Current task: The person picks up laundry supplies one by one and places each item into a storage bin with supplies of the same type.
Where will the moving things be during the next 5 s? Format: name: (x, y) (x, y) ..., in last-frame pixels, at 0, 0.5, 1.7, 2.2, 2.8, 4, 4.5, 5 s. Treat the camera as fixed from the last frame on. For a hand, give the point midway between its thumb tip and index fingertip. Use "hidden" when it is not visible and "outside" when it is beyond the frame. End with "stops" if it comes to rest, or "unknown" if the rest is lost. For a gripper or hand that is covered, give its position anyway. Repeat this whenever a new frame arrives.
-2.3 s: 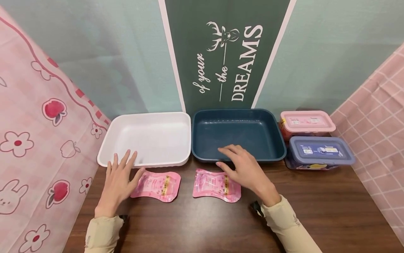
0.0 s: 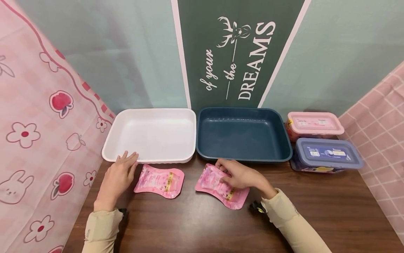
pink detergent pouch: (222, 186) (213, 177) (185, 148) (177, 142) (172, 138) (171, 138) stops
right hand: (223, 177) (215, 168) (191, 140) (184, 133) (182, 128) (179, 130) (181, 128) (176, 136)

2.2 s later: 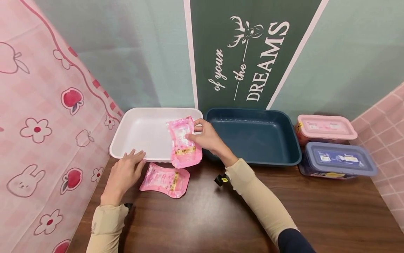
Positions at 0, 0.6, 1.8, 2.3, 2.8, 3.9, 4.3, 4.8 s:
right hand: (191, 133) (189, 128) (186, 129) (188, 128) (183, 136) (185, 138) (185, 140) (182, 145)

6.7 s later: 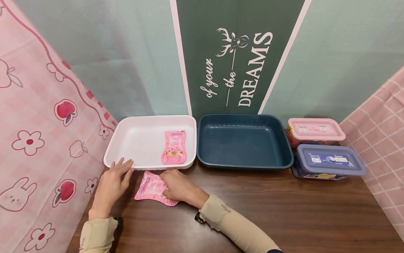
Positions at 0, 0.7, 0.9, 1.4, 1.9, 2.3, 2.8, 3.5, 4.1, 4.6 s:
pink detergent pouch: (159, 188) (163, 193) (165, 193) (166, 191) (166, 188) (165, 178) (164, 166) (158, 153) (154, 146) (153, 145)
right hand: (164, 187) (168, 188) (170, 189) (170, 186) (169, 183) (169, 172) (168, 158) (162, 146) (160, 140) (159, 141)

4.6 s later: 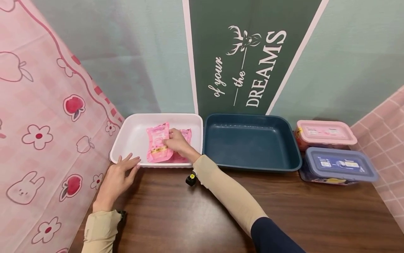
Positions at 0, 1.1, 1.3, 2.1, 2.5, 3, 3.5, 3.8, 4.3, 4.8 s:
right hand: (165, 139) (164, 146) (164, 147) (165, 149) (167, 150) (168, 151) (165, 150) (162, 148) (161, 142) (168, 141)

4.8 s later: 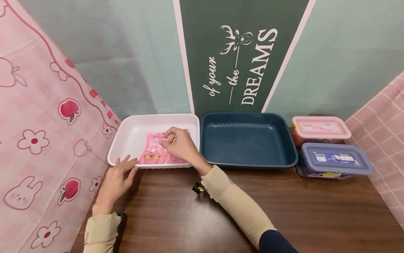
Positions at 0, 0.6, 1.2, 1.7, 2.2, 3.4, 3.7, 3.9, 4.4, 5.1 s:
blue laundry pod box: (335, 160) (335, 160) (335, 160) (335, 160) (335, 160) (331, 160) (329, 161) (329, 162) (329, 165) (328, 174)
left hand: (138, 166) (145, 165) (174, 159) (198, 162) (216, 163) (269, 177) (279, 178) (285, 179) (297, 187) (312, 195)
right hand: (164, 141) (200, 140) (233, 143) (288, 141) (337, 140) (368, 158) (368, 159) (369, 162) (368, 166) (366, 175)

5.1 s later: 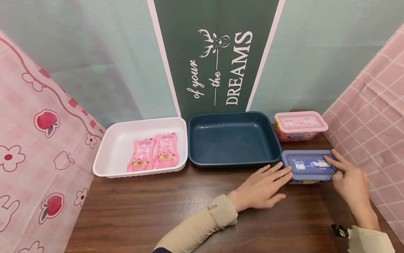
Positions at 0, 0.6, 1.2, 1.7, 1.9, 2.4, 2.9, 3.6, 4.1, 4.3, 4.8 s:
blue laundry pod box: (309, 166) (308, 169) (302, 175) (295, 177) (290, 178) (281, 178) (273, 178) (263, 178) (256, 178) (254, 178) (252, 179)
left hand: (296, 187) (298, 188) (292, 191) (283, 193) (278, 195) (268, 196) (259, 197) (247, 196) (242, 195) (239, 193) (238, 191)
right hand: (343, 164) (342, 168) (336, 173) (328, 172) (323, 173) (312, 174) (302, 175) (292, 175) (286, 175) stops

